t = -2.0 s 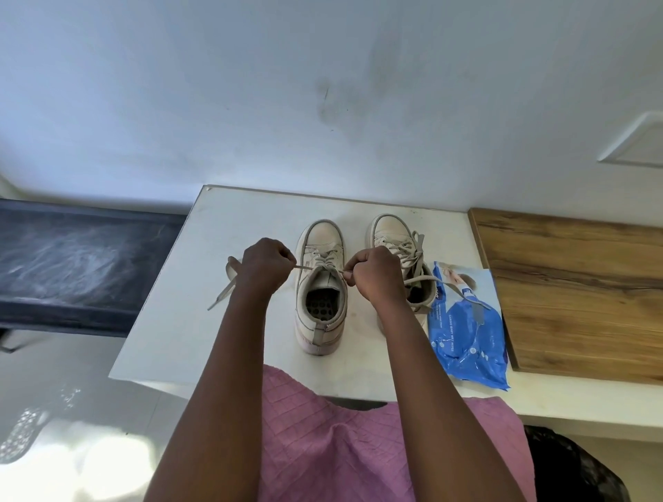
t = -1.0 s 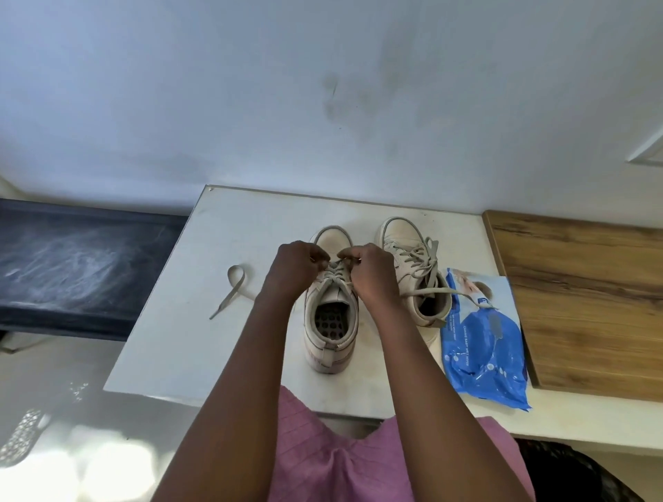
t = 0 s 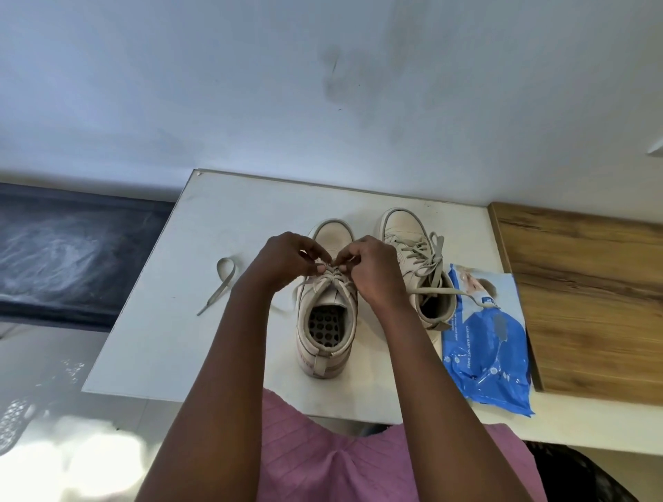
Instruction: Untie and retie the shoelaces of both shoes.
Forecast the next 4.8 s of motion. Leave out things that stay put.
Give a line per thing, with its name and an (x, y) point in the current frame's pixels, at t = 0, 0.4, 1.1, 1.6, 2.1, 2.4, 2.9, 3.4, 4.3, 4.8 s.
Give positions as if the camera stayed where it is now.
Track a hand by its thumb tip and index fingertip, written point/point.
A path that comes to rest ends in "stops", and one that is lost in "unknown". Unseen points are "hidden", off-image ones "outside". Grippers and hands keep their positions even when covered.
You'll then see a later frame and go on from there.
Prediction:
cream lace-up sneaker: (327, 298) (328, 299) (328, 299) (330, 299) (330, 298) (330, 297) (332, 299) (330, 299) (320, 308) (318, 331)
left hand: (325, 272)/(328, 260) (319, 268)/(328, 264) (322, 278)/(326, 269) (321, 266)/(330, 266) (316, 261)/(330, 259) (317, 273)/(322, 270) (318, 268)/(333, 270) (321, 280)/(313, 286) (310, 275)/(323, 282) (317, 197)/(330, 199)
right hand: (346, 266)/(332, 261) (346, 260)/(332, 259) (348, 269)/(327, 266) (348, 269)/(336, 262) (355, 268)/(335, 257) (348, 270)/(337, 267) (343, 267)/(334, 261) (352, 287)/(348, 286) (345, 279)/(332, 282) (363, 195)/(362, 189)

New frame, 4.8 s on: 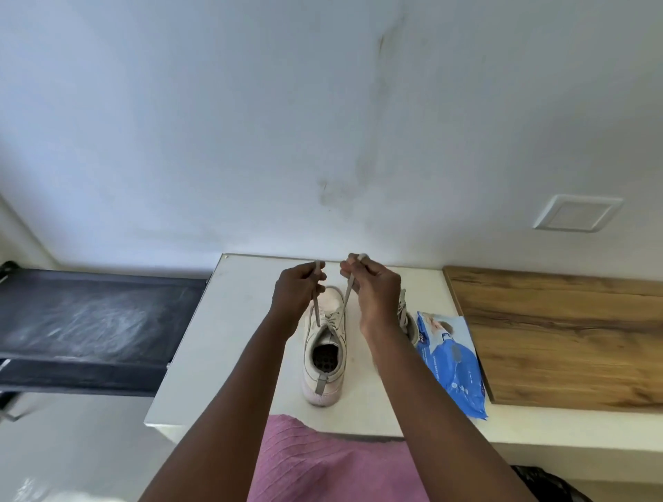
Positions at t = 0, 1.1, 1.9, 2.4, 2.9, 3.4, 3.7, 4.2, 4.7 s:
left hand: (320, 265)/(327, 266) (336, 240)/(338, 256) (314, 239)/(316, 237) (282, 286)/(284, 294) (285, 324)/(281, 321) (322, 331)/(317, 326) (316, 333)/(316, 329) (289, 336)/(306, 340) (308, 316)/(323, 329)
right hand: (347, 262)/(346, 258) (331, 270)/(333, 257) (357, 249)/(358, 237) (382, 312)/(382, 317) (393, 312)/(395, 315) (364, 315)/(357, 311) (338, 330)/(333, 330) (348, 334)/(337, 335) (340, 327)/(337, 327)

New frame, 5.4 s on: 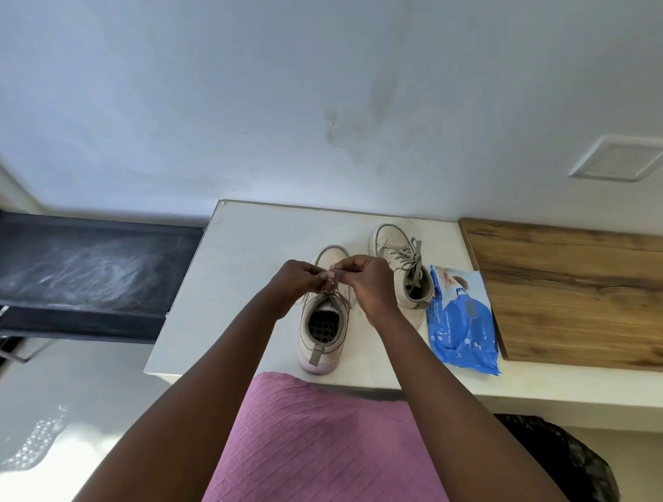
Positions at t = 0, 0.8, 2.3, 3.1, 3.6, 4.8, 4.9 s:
left hand: (330, 278)/(330, 280) (327, 278)/(326, 285) (330, 288)/(337, 280) (327, 306)/(334, 303) (322, 299)/(320, 293) (330, 278)/(338, 280) (328, 267)/(339, 277)
right hand: (326, 277)/(331, 269) (330, 278)/(333, 276) (348, 302)/(333, 289) (346, 287)/(333, 283) (347, 294)/(348, 300) (339, 270)/(341, 264) (337, 270)/(341, 262)

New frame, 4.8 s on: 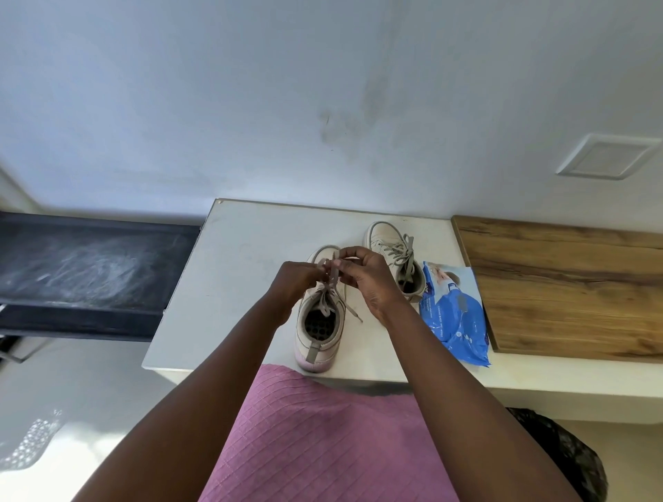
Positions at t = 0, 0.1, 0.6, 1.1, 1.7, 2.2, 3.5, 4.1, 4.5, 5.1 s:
left hand: (324, 273)/(332, 274) (322, 262)/(333, 272) (322, 280)/(324, 267) (322, 275)/(330, 282) (323, 273)/(327, 274) (326, 284)/(322, 274) (320, 290)/(323, 292) (324, 285)/(326, 289) (319, 273)/(316, 289) (328, 274)/(322, 283)
right hand: (333, 265)/(335, 259) (331, 264)/(335, 257) (326, 259)/(327, 252) (316, 253)/(324, 254) (318, 275)/(327, 271) (333, 274)/(327, 280) (335, 275)/(324, 281) (332, 274)/(322, 278) stops

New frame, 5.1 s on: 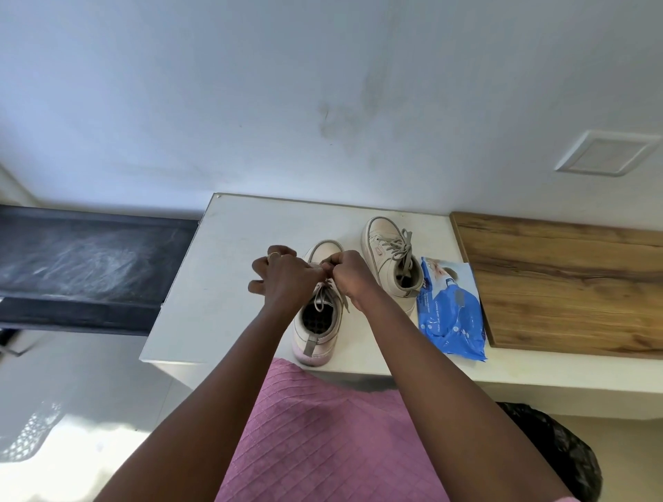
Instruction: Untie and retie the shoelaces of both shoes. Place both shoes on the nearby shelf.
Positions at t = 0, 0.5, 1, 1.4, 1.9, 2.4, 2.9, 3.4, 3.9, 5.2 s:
cream lace-up sneaker: (319, 306) (319, 305) (319, 306) (319, 303) (319, 303) (320, 304) (323, 297) (320, 285) (220, 230) (83, 258)
cream lace-up sneaker: (394, 263) (394, 263) (394, 263) (394, 263) (394, 263) (394, 263) (393, 268) (387, 271) (276, 237) (133, 256)
left hand: (325, 268)/(320, 277) (304, 274)/(312, 280) (324, 276)/(317, 296) (302, 291)/(298, 302) (302, 289)/(294, 300) (320, 273)/(305, 301) (330, 352)/(318, 329) (331, 330)/(318, 331) (218, 271)/(209, 265) (73, 293)/(65, 287)
right hand: (325, 268)/(317, 273) (320, 271)/(314, 272) (334, 275)/(324, 269) (356, 278)/(344, 272) (348, 272)/(342, 268) (365, 273)/(358, 264) (401, 296)/(409, 272) (375, 306)/(390, 308) (263, 275)/(278, 277) (114, 286)/(112, 283)

